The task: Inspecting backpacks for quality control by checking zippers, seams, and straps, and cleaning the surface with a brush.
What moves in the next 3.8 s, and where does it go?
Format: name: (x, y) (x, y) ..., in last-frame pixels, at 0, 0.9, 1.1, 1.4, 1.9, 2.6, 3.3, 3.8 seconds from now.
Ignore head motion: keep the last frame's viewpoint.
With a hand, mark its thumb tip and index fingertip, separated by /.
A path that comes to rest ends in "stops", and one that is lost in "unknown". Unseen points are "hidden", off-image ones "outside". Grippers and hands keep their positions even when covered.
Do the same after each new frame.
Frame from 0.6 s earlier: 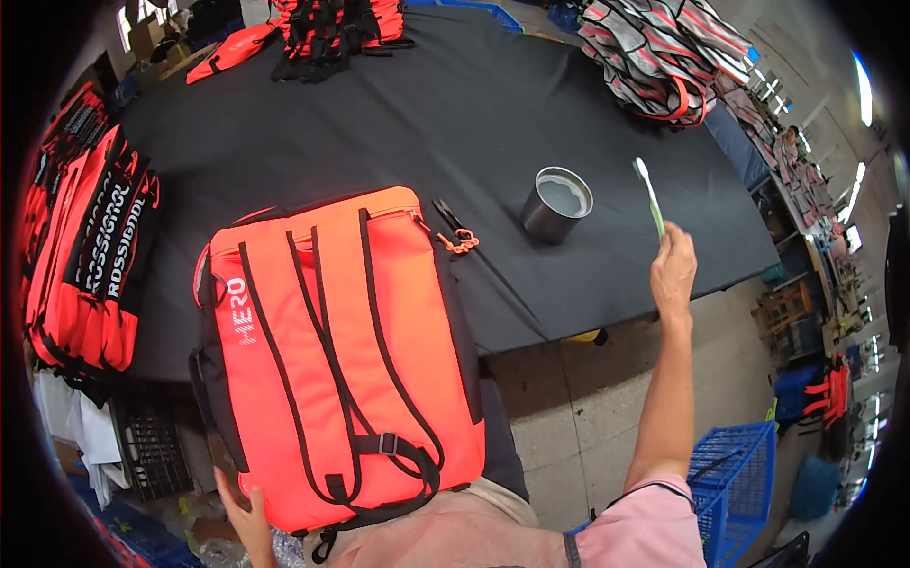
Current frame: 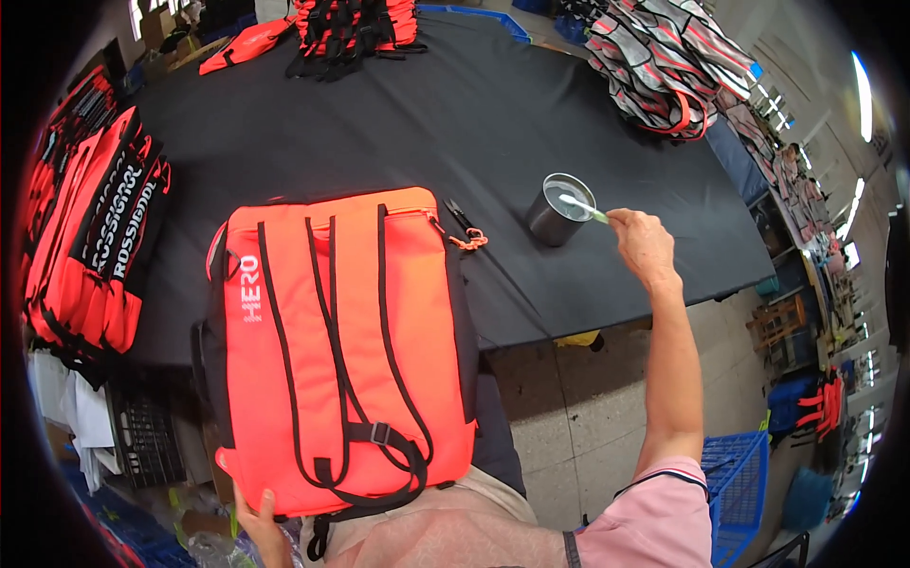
neon orange HERO backpack: (341, 355) (281, 327) (282, 328) (291, 341) (283, 347) (296, 344) stops
green and white toothbrush: (594, 213) (593, 221) (607, 217) (597, 226) (584, 230) (437, 327) (456, 332) (427, 293)
left hand: (270, 490)/(243, 467) (146, 352)/(142, 334) (151, 351)/(147, 333) (152, 361)/(154, 350) (374, 327)/(366, 265) (367, 331)/(381, 314) stops
right hand: (616, 218)/(613, 216) (618, 234)/(614, 227) (625, 239)/(621, 228) (612, 248)/(612, 235) (598, 258)/(594, 241) (485, 350)/(462, 324) (509, 357)/(475, 326) (475, 328)/(450, 296)

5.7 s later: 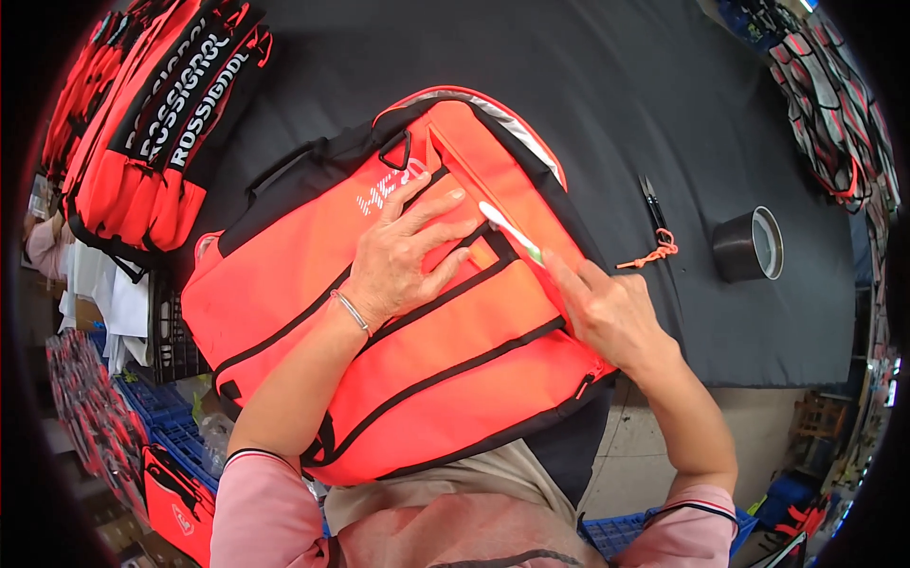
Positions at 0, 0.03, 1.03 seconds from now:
green and white toothbrush: (525, 243) (528, 249) (539, 219)
right hand: (577, 289)/(559, 251) (577, 292)/(560, 256) (590, 262)/(570, 221)

